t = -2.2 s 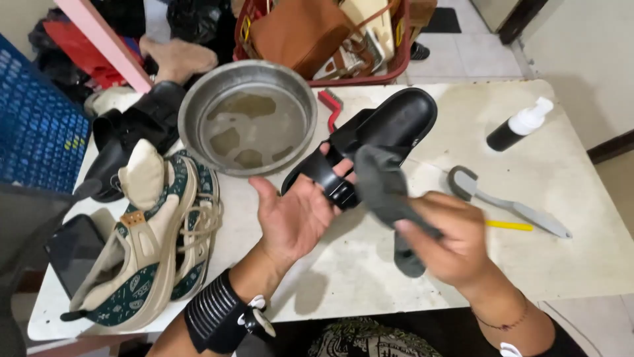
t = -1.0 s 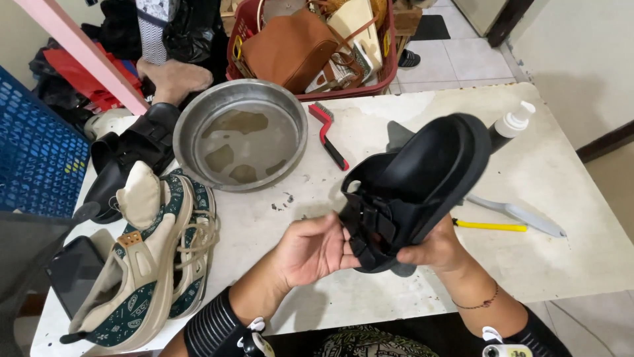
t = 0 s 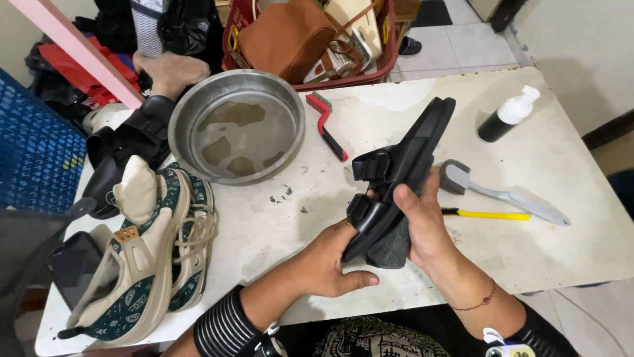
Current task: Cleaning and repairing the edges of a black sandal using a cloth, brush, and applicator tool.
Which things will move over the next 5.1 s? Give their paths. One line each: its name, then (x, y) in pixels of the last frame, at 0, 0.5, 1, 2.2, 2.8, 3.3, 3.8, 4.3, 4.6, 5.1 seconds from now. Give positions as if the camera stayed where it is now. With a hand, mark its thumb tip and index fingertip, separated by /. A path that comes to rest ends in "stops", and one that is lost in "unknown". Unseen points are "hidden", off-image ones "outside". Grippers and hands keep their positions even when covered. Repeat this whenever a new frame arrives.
black buckled sandal: (398, 178) (351, 171) (363, 179) (353, 180) (380, 201) (375, 203) (383, 201) (359, 235) (354, 236) (361, 264)
dark gray cloth: (390, 248) (392, 214) (456, 167) (383, 184) (398, 175) (407, 202) (580, 154) (502, 182) stops
left hand: (378, 280)/(379, 214) (286, 210)/(328, 192) (286, 206)/(331, 196) (284, 226)/(338, 197) (337, 269)/(367, 242) (340, 260)/(370, 236) (320, 253)/(375, 218) (327, 288)/(321, 273) (342, 277)/(323, 248) (326, 272)/(323, 256)
right hand: (402, 188)/(409, 167) (392, 204)/(399, 174) (465, 173)/(456, 170) (386, 212)/(390, 217) (403, 205)/(400, 192) (401, 217)/(394, 205) (588, 171)/(578, 170) (407, 239)/(390, 220) (379, 247)/(371, 229) (384, 281)/(380, 283)

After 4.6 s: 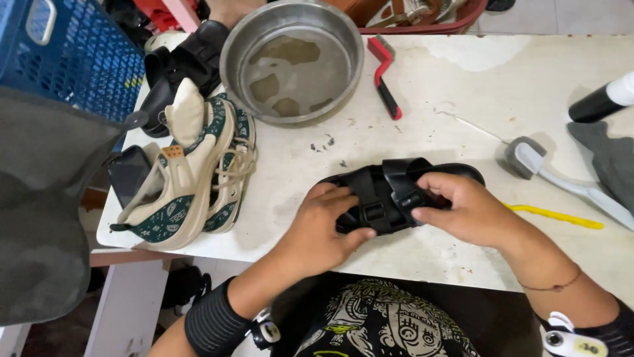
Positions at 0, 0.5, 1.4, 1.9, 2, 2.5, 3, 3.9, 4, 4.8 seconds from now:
black buckled sandal: (394, 198) (395, 227) stops
left hand: (374, 235)/(360, 203) (358, 227)/(358, 210) (350, 242)/(351, 209) (351, 238)/(361, 194) (348, 239)/(362, 191) (355, 243)/(367, 193) (354, 243)/(369, 192) (351, 235)/(368, 202) (351, 236)/(368, 203) (371, 252)/(376, 198)
right hand: (418, 215)/(414, 195) (415, 249)/(410, 251) (435, 241)/(432, 244) (412, 243)/(382, 234) (423, 241)/(403, 233) (440, 243)/(449, 251) (434, 239)/(437, 241) (400, 227)/(387, 223) (397, 231)/(383, 226) (385, 242)/(374, 240)

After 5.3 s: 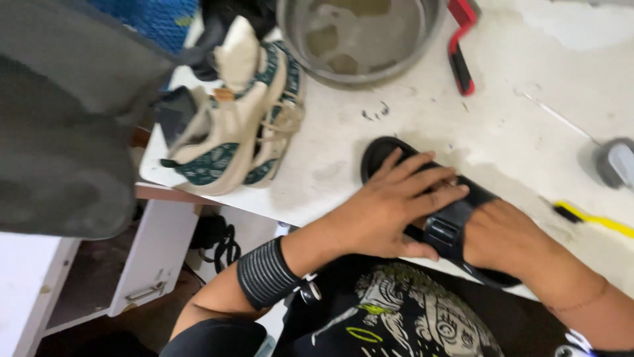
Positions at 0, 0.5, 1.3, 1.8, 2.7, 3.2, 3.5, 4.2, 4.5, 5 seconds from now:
black buckled sandal: (443, 213) (440, 215) (433, 207) (437, 212) (482, 202) (484, 196) (482, 197) (495, 163) (484, 170) (490, 189)
small yellow brush: (599, 221) (599, 221) (599, 221) (599, 221) (594, 217) (618, 156) (630, 166) stops
gray long-handled sponge brush: (619, 166) (619, 166) (619, 166) (619, 166) (619, 166) outside outside stops
right hand: (452, 238)/(465, 242) (441, 236)/(455, 242) (442, 228)/(406, 207) (448, 231)/(447, 238) (618, 231)/(601, 214) (623, 182)/(615, 166) (495, 248)/(508, 207) (548, 188)/(566, 171) (536, 199)/(552, 179) (507, 220)/(518, 212)

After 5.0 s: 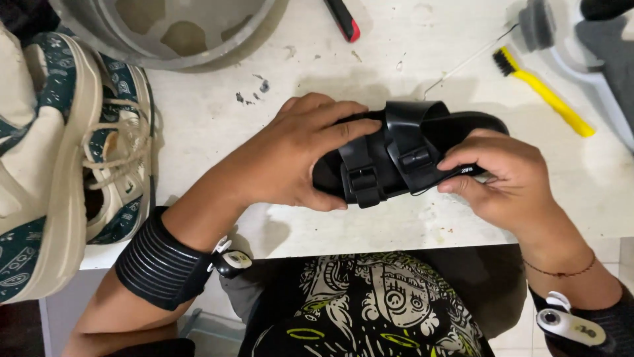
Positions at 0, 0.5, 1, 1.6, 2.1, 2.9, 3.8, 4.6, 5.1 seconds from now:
gray long-handled sponge brush: (584, 79) (584, 79) (584, 79) (584, 79) (584, 79) (580, 71) (630, 116) (628, 113) (581, 123)
left hand: (342, 207)/(376, 128) (330, 192)/(372, 121) (329, 136)/(342, 111) (346, 136)/(352, 142) (333, 132)/(358, 140) (328, 130)/(371, 131) (328, 130)/(369, 133) (324, 136)/(365, 132) (327, 136)/(368, 132)
right hand: (433, 183)/(442, 170) (435, 184)/(444, 167) (436, 181)/(447, 163) (438, 178)/(448, 158) (437, 179)/(449, 164) (573, 76)/(567, 57) (575, 127)/(549, 125) (569, 134)/(543, 129) (523, 146)/(505, 141)

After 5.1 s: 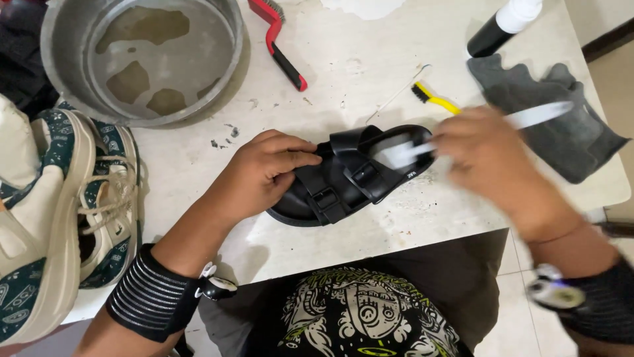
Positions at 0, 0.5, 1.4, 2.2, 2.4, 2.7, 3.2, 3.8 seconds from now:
black buckled sandal: (351, 175) (350, 176) (351, 176) (351, 175) (350, 173) (346, 175) (344, 182) (341, 185)
gray long-handled sponge brush: (475, 134) (450, 145) (481, 124) (415, 164) (439, 159) (397, 161) (392, 159) (340, 176)
left hand: (289, 169)/(320, 161) (287, 170)/(318, 161) (288, 172)/(319, 161) (298, 177)/(320, 154) (301, 180)/(320, 161) (308, 182)/(317, 163) (288, 226)/(312, 147) (290, 245)/(309, 141)
right hand: (450, 158)/(435, 156) (440, 163)/(414, 160) (455, 156)/(434, 148) (438, 164)/(409, 143) (454, 168)/(451, 154) (436, 160)/(416, 147) (420, 153)/(410, 150) (379, 171)/(375, 165)

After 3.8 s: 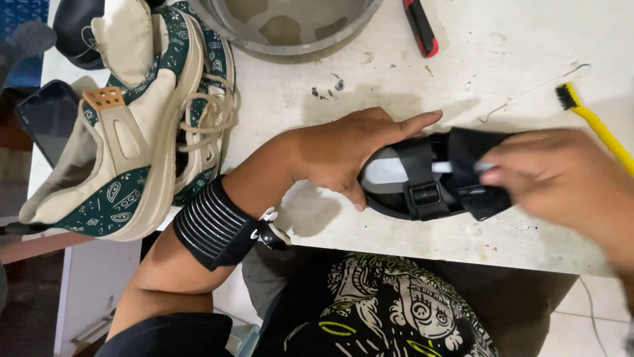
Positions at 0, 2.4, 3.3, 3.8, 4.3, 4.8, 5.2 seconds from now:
black buckled sandal: (454, 176) (485, 179) (443, 183) (435, 182) (441, 182) stops
dark gray cloth: outside outside outside outside outside (531, 247) (530, 258)
gray long-handled sponge brush: (471, 168) outside (589, 139) (572, 139) stops
left hand: (366, 220)/(437, 116) (436, 185)/(441, 155) (453, 241)/(469, 127) (440, 218)/(468, 153) (448, 217)/(476, 169) (449, 215)/(476, 176) (442, 209)/(470, 178)
right hand: (493, 173)/(492, 164) outside (566, 147)/(593, 135) outside (600, 336)/(623, 337) (443, 269)/(443, 258) (444, 284)/(431, 260)

